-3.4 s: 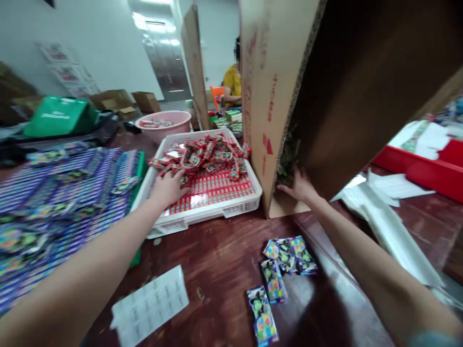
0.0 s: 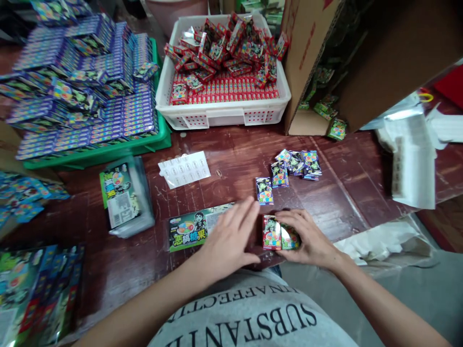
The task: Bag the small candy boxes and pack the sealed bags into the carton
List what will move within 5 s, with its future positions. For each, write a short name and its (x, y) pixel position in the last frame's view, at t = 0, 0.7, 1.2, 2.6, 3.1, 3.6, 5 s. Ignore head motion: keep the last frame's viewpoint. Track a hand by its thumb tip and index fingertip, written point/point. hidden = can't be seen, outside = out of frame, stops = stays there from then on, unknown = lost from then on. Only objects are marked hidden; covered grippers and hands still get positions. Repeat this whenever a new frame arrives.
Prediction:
clear candy bag with green printed card: (204, 227) (194, 243) (192, 241) (196, 237) (193, 241) (190, 237) (195, 237)
small red candy box: (271, 232) (224, 237) hidden hidden hidden hidden hidden
small green candy box: (289, 235) (237, 234) (224, 231) hidden hidden hidden hidden
left hand: (255, 252)/(254, 203) (207, 261)/(211, 222) (208, 256)/(205, 217) (177, 209)/(185, 207) (182, 210)/(186, 210) (183, 212)/(188, 207) (188, 207)/(189, 207)
right hand: (280, 248)/(276, 219) (240, 263)/(230, 216) (233, 247)/(218, 213) (209, 208)/(209, 199) (201, 209)/(200, 208) (201, 206)/(202, 208) (178, 172)/(160, 156)

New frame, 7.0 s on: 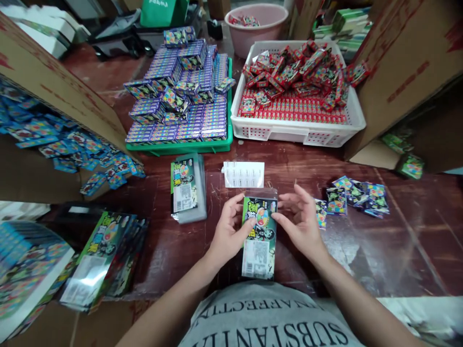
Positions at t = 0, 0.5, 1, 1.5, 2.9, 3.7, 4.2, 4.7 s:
clear candy bag with green printed card: (259, 236) (255, 248) (253, 251) (255, 253) (244, 259) (92, 266) (86, 300) hidden
stack of sealed candy bags: (105, 258) (105, 258) (105, 258) (105, 258) (105, 258) (105, 258) (121, 308) (115, 285)
left hand: (255, 222)/(244, 199) (245, 213)/(244, 205) (247, 210)/(246, 213) (250, 220)/(249, 218) (241, 235)/(242, 224) (57, 310)/(58, 302) (49, 344)/(104, 318) (74, 341)/(91, 319)
right hand: (277, 214)/(295, 186) (271, 217)/(286, 184) (263, 207)/(278, 180) (265, 226)/(271, 225) unknown

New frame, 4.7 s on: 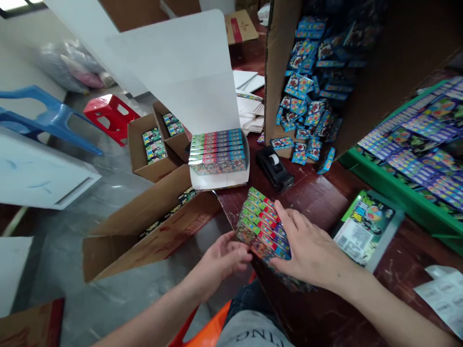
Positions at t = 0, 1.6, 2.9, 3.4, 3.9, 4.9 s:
stack of sealed candy bags: (268, 234) (283, 244) (215, 172) (223, 181) (220, 180) (229, 174)
clear candy bag with green printed card: hidden outside (351, 216) stops
left hand: (244, 248)/(236, 230) (261, 286)/(253, 215) unknown
right hand: (277, 257)/(277, 202) (339, 309)/(332, 299) (249, 190)/(241, 163) (243, 181)/(227, 164) (237, 181)/(225, 175) (277, 192)/(300, 162)

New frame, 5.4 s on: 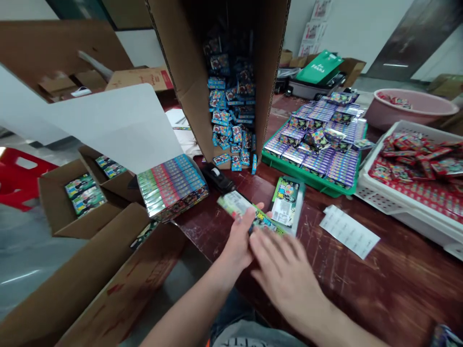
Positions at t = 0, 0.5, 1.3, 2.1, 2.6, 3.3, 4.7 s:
clear candy bag with green printed card: (250, 214) (348, 248) (431, 229) (455, 252) (391, 225) (402, 234) (359, 211)
left hand: (253, 211)/(259, 205) (279, 202)/(312, 217) (299, 200)/(297, 198) (303, 210)/(338, 233) (313, 205)/(335, 213) (305, 209)/(328, 220) (334, 213)/(304, 199)
right hand: (263, 265)/(251, 237) (353, 256)/(356, 228) (398, 255)/(385, 250) (404, 286)/(411, 274) (346, 282)/(354, 255) (340, 264)/(346, 256) (359, 261)/(368, 268)

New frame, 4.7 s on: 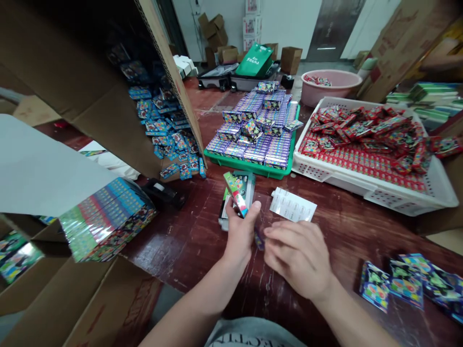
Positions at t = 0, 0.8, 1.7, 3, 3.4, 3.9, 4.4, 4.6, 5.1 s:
clear candy bag with green printed card: (242, 205) (257, 212) (268, 252) (266, 265) (272, 270) (258, 258) (255, 273) (256, 281) (264, 282)
small purple candy box: hidden hidden hidden hidden (329, 260) (329, 260) (330, 265) (329, 247) (328, 278)
small blue candy box: hidden hidden hidden hidden hidden (369, 259) (349, 263) (341, 265) hidden
left hand: (258, 204)/(239, 196) (235, 208)/(234, 206) (261, 279)/(275, 233) (260, 282)/(272, 245) (259, 282)/(281, 257) (250, 271)/(265, 242) (262, 290)/(270, 264) (261, 288)/(262, 291) (267, 286)/(267, 275)
right hand: (271, 245)/(272, 252) (286, 240)/(282, 223) (312, 253)/(306, 259) (307, 262)/(297, 261) (293, 281)/(289, 280) (370, 276)/(372, 277) (333, 289)/(314, 259) (333, 255)/(318, 237) (320, 258)/(304, 252)

